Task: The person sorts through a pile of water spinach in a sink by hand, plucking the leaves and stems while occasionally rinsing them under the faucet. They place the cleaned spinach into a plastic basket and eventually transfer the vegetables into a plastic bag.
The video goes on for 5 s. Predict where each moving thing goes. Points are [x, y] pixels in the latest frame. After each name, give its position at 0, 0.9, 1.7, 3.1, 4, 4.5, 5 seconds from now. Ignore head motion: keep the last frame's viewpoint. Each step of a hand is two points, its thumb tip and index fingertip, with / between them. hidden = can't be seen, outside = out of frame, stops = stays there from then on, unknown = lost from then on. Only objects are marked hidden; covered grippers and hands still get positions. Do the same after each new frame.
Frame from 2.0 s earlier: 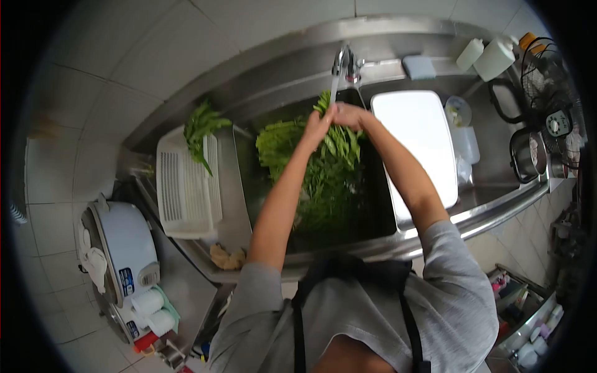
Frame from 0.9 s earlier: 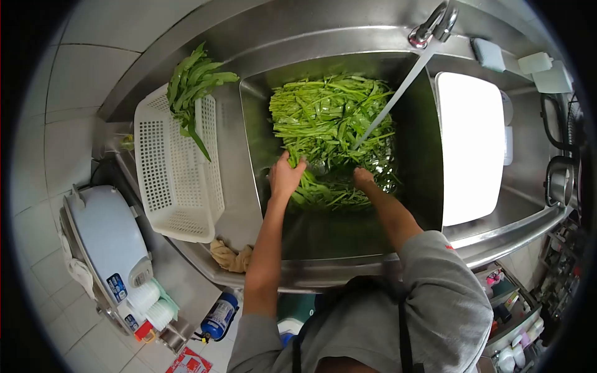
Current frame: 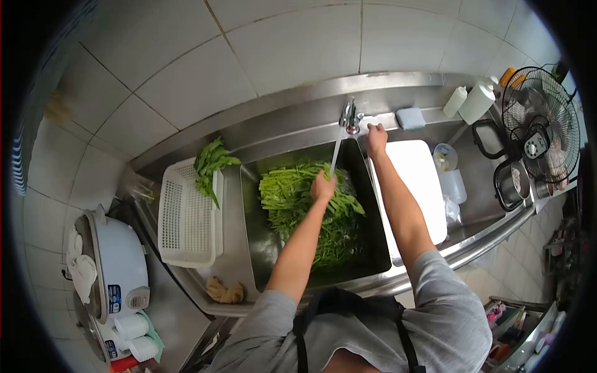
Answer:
bunch of water spinach: [340, 196] [325, 178] [323, 175] [192, 167] [197, 171] stops
bunch of water spinach: hidden hidden hidden hidden hidden [298, 188] [305, 177]
left hand: [333, 175]/[321, 170] [306, 174]/[311, 176] [304, 172]/[310, 171] [165, 178]/[171, 170] [188, 207]/[178, 198] [235, 245]/[234, 233] [278, 235]/[277, 226]
right hand: [369, 125]/[371, 122] [347, 146]/[347, 147] [333, 158]/[329, 155] [183, 163]/[165, 171] [275, 182]/[277, 174] [292, 186]/[294, 177] [285, 178]/[294, 161]

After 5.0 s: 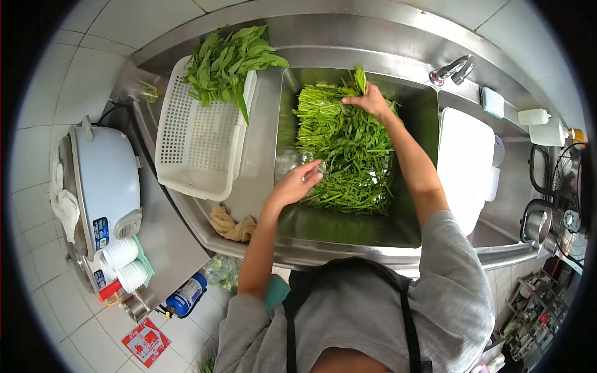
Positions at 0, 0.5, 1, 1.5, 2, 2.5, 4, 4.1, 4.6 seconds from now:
bunch of water spinach: [366, 108] [362, 118] [367, 103] [395, 106] [407, 111] [407, 119] [390, 168] [398, 164] [398, 169]
left hand: [321, 176]/[319, 161] [326, 165]/[323, 152] [344, 106]/[339, 100] [315, 79]/[317, 75] [327, 94]/[336, 92] [373, 128]/[377, 131] [355, 154]/[351, 147] [343, 161]/[337, 154] [381, 167]/[376, 159]
right hand: [342, 101]/[355, 83] [346, 113]/[360, 110] [346, 95]/[344, 87] [393, 86]/[385, 74] [400, 77]/[398, 76] [393, 84]/[399, 93] [371, 143]/[376, 148] [383, 135]/[384, 141] [388, 152]/[378, 136]

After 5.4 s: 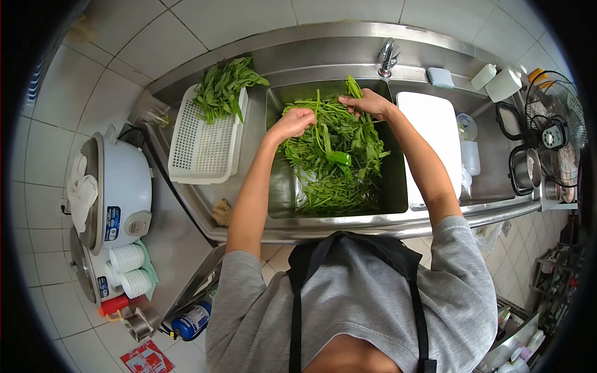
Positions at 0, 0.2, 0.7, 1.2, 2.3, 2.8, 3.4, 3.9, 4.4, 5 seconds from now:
bunch of water spinach: [364, 125] [353, 120] [352, 122] [352, 151] [352, 133] [347, 137] [346, 145] [357, 137] [352, 133] [351, 129]
left hand: [314, 118]/[312, 126] [324, 120]/[320, 127] [322, 118]/[324, 126] [282, 123]/[287, 131] [325, 138]/[329, 144] [316, 126]/[318, 130] [324, 132]/[321, 136] [320, 159]/[317, 158] [329, 148]/[326, 144] [315, 137]/[310, 137]
right hand: [339, 102]/[345, 107] [330, 97]/[333, 104] [330, 102]/[336, 105] [327, 144]/[331, 143] [334, 115]/[338, 117] [329, 117]/[334, 120] [324, 129]/[327, 130] [344, 116]/[342, 117] [336, 119]/[334, 110] [341, 117]/[342, 119]

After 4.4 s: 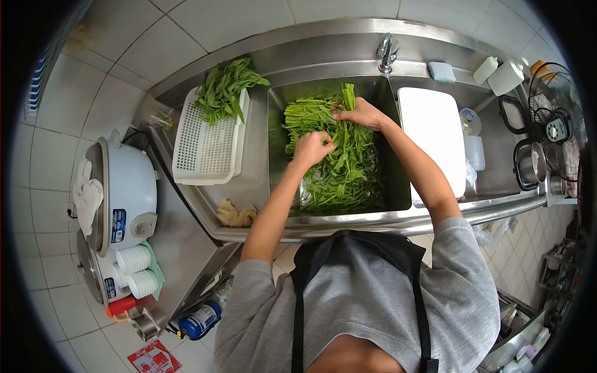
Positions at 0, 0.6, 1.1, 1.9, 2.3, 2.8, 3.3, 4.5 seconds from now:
bunch of water spinach: [353, 131] [352, 126] [362, 117] [362, 116] [357, 122] [354, 123] [383, 124] [380, 115]
left hand: [330, 146]/[327, 143] [316, 135]/[311, 136] [324, 155]/[322, 143] [307, 117]/[303, 118] [315, 119]/[311, 120] [317, 113]/[311, 118] [293, 138]/[288, 135] [309, 118]/[313, 124]
right hand: [336, 117]/[334, 108] [341, 114]/[342, 117] [352, 100]/[352, 104] [354, 98]/[354, 100] [337, 99]/[341, 107] [332, 104]/[336, 110] [363, 108]/[365, 108] [347, 97]/[363, 104]

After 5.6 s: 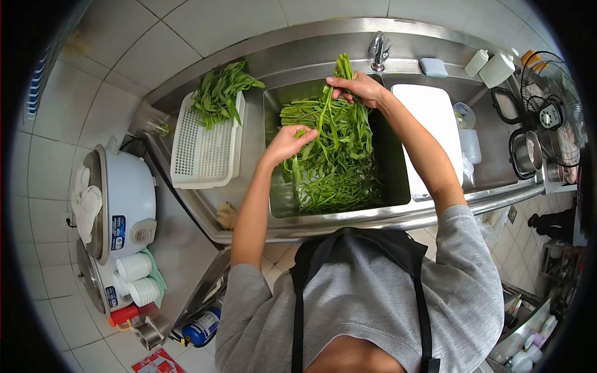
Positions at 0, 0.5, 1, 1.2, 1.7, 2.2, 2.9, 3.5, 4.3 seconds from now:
bunch of water spinach: [352, 106] [357, 107] [354, 106] [353, 107] [365, 108] [338, 131] [338, 130] [356, 145] [350, 133]
left hand: [316, 134]/[312, 140] [318, 128]/[318, 131] [310, 123]/[312, 129] [302, 121]/[307, 128] [283, 120]/[281, 131] [297, 111]/[293, 125] [291, 111]/[291, 121] [280, 116]/[287, 124] [344, 152]/[338, 148]
right hand: [328, 79]/[336, 90] [335, 79]/[341, 86] [333, 78]/[338, 87] [329, 81]/[335, 90] [337, 91]/[344, 95] [313, 131]/[319, 128] [315, 116]/[323, 120] [334, 129]/[340, 133] [334, 102]/[330, 113]

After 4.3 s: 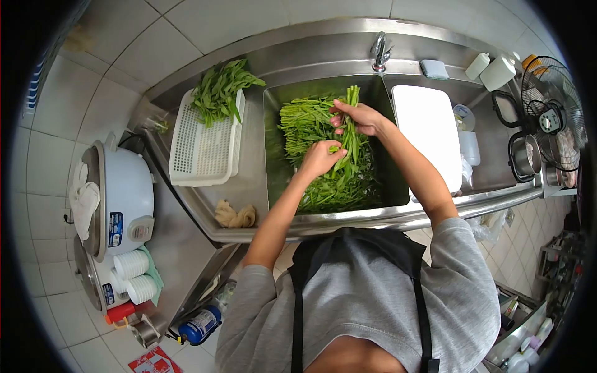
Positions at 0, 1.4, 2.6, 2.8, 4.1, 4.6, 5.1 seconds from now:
bunch of water spinach: [351, 133] [367, 128] [362, 127] [365, 125] [360, 115] [361, 118] [373, 160]
left hand: [344, 151]/[338, 148] [337, 146]/[334, 147] [331, 151]/[331, 155] [329, 150]/[328, 152] [337, 143]/[333, 142] [309, 130]/[317, 138] [293, 151]/[298, 161]
right hand: [335, 101]/[331, 112] [347, 92]/[352, 100] [346, 91]/[350, 98] [349, 89]/[352, 96] [343, 83]/[347, 91] [342, 90]/[348, 100] [339, 133]/[344, 144]

